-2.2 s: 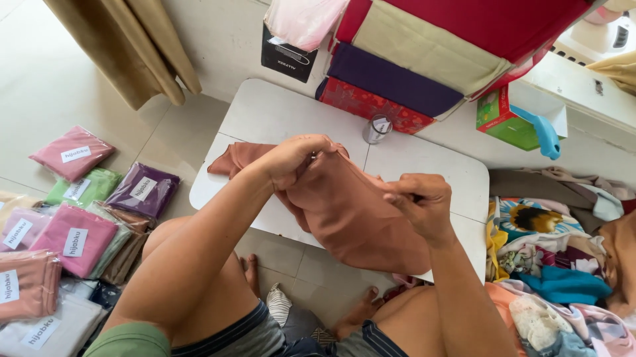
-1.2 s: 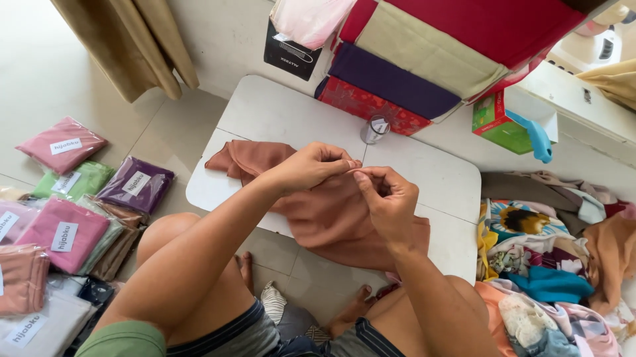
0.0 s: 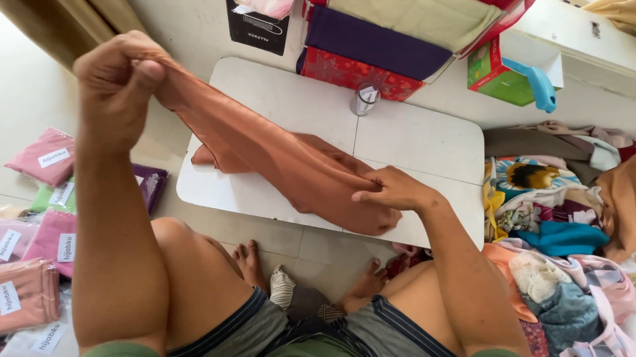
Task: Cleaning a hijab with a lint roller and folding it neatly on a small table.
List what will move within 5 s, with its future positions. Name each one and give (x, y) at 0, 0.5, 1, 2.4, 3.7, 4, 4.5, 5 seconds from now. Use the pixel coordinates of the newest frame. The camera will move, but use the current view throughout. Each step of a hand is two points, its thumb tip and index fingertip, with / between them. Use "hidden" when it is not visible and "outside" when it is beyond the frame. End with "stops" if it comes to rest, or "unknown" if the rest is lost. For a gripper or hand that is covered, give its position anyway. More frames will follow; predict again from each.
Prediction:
rust-brown hijab: (283, 164) (305, 182) (291, 170) (293, 170) (284, 164) (280, 161) (270, 154) (290, 162)
left hand: (164, 68)/(170, 68) (211, 175)/(215, 174) (229, 201)/(228, 197) (198, 168)/(203, 168) (168, 81)/(165, 81) (154, 53)/(153, 60) (90, 20)/(95, 27) (90, 25)/(98, 25)
right hand: (354, 197)/(378, 202) (362, 214)/(361, 210) (359, 195)/(363, 192) (347, 176)/(344, 171) (331, 213)/(345, 209) (328, 222)/(338, 218) (356, 197)/(366, 188) (421, 220)/(428, 209)

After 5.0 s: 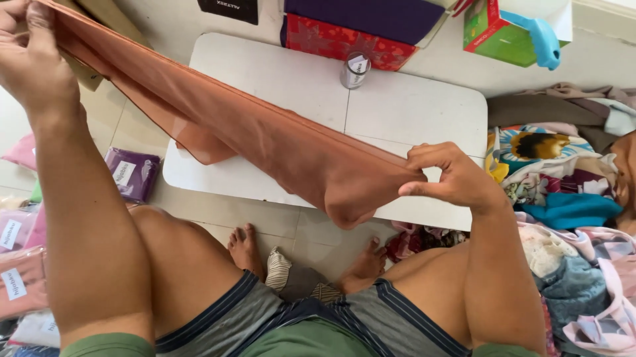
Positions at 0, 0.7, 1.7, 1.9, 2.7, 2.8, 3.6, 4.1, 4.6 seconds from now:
rust-brown hijab: (258, 139) (270, 145) (254, 142) (258, 142) (250, 152) (249, 147) (250, 145) (271, 132) (254, 139)
left hand: (36, 2)/(46, 2) (50, 8)/(56, 4) (45, 4)/(49, 3) (42, 5)/(45, 4) (48, 11)/(55, 14) (47, 12)/(52, 14) (49, 4)/(55, 15) outside/(82, 27) (52, 5)/(57, 11)
right hand: (401, 195)/(408, 183) (415, 217)/(439, 199) (386, 215)/(392, 194) (395, 212)/(405, 196) (385, 228)/(387, 216) (388, 222)/(392, 216) (385, 243)/(400, 237) (440, 164)/(448, 155) (412, 202)/(415, 194)

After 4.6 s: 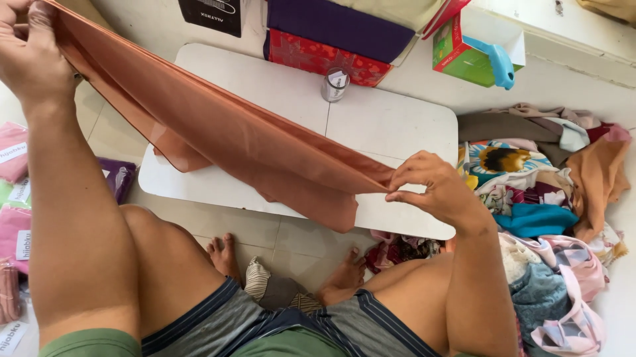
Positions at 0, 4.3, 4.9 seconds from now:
rust-brown hijab: (238, 139) (323, 121) (320, 121)
right hand: (388, 201)/(390, 194) (552, 59)/(558, 48) (528, 44)/(534, 41)

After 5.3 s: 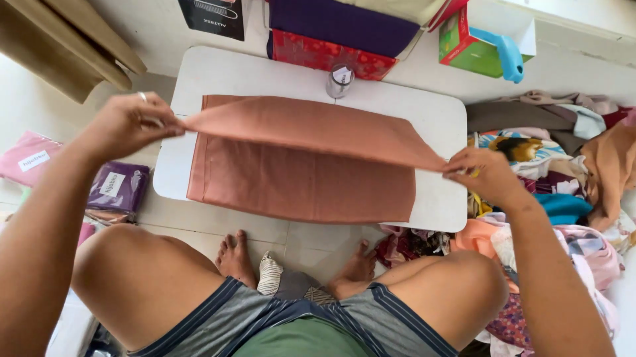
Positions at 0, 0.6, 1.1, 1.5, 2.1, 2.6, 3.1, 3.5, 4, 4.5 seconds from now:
blue-handled lint roller: (502, 50) (502, 50) (502, 50) (502, 50) (502, 50) (502, 50) (502, 50) (529, 11) (409, 150) (404, 156)
left hand: (178, 137)/(182, 133) (190, 205)/(195, 203) (197, 126)/(214, 112) (210, 107)/(227, 94) (234, 89)/(238, 66) (240, 154)/(248, 100) (264, 134)/(265, 110) (247, 116)/(250, 87) (236, 154)/(248, 125) (230, 167)/(240, 140)
right hand: (448, 178)/(445, 171) (411, 220)/(409, 220) (404, 164)/(404, 152) (392, 129)/(390, 109) (400, 114)/(407, 89) (378, 177)/(384, 125) (463, 35)/(513, 21) (532, 47)/(552, 12) (418, 168)/(424, 158) (417, 167)/(418, 167)

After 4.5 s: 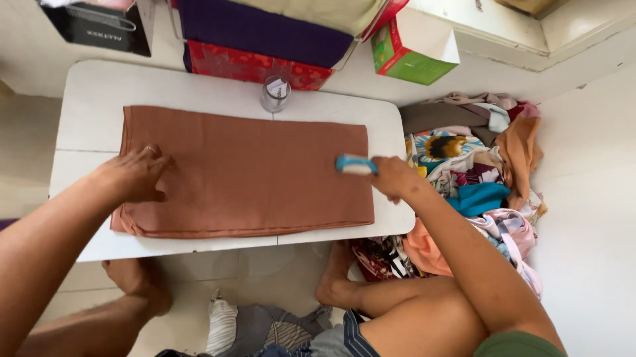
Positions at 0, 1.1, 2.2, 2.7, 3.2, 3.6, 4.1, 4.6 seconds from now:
blue-handled lint roller: (360, 166) (346, 190) (171, 196) (187, 171) (221, 139) (132, 121) (126, 114) (293, 122)
left hand: (158, 199)/(167, 164) (132, 218)/(132, 201) (112, 158)/(116, 149) (120, 178)/(123, 164) (118, 186)/(111, 166) (121, 194)/(114, 167) (137, 205)/(136, 173) (144, 206)/(136, 170)
right hand: (374, 177)/(375, 176) (379, 193)/(357, 181) (200, 197)/(180, 189) (231, 178)/(212, 165) (250, 140)/(237, 131) (170, 120)/(151, 110) (165, 112)/(145, 102) (319, 119)/(305, 112)

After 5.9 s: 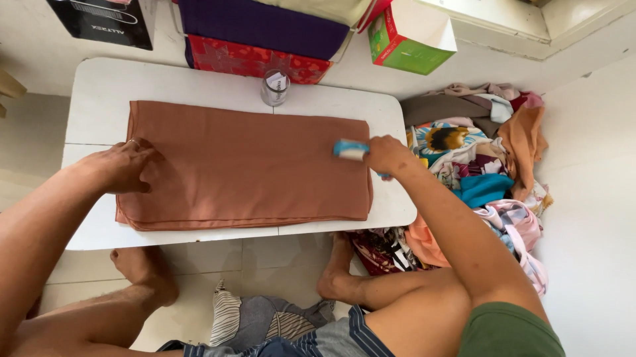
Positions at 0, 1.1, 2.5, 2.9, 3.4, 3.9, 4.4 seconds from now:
blue-handled lint roller: (354, 151) (338, 185) (363, 180) (260, 153) (137, 140) (179, 118) (155, 110)
left hand: (142, 191)/(157, 157) (138, 208)/(151, 205) (115, 200)/(118, 187) (116, 173)/(114, 163) (111, 183)/(112, 170) (143, 195)/(140, 172) (144, 188)/(141, 157)
right hand: (373, 155)/(372, 156) (363, 184)/(344, 174) (390, 176)/(371, 169) (292, 153)/(273, 147) (174, 141)/(147, 132) (208, 114)/(188, 109) (194, 110)/(174, 105)

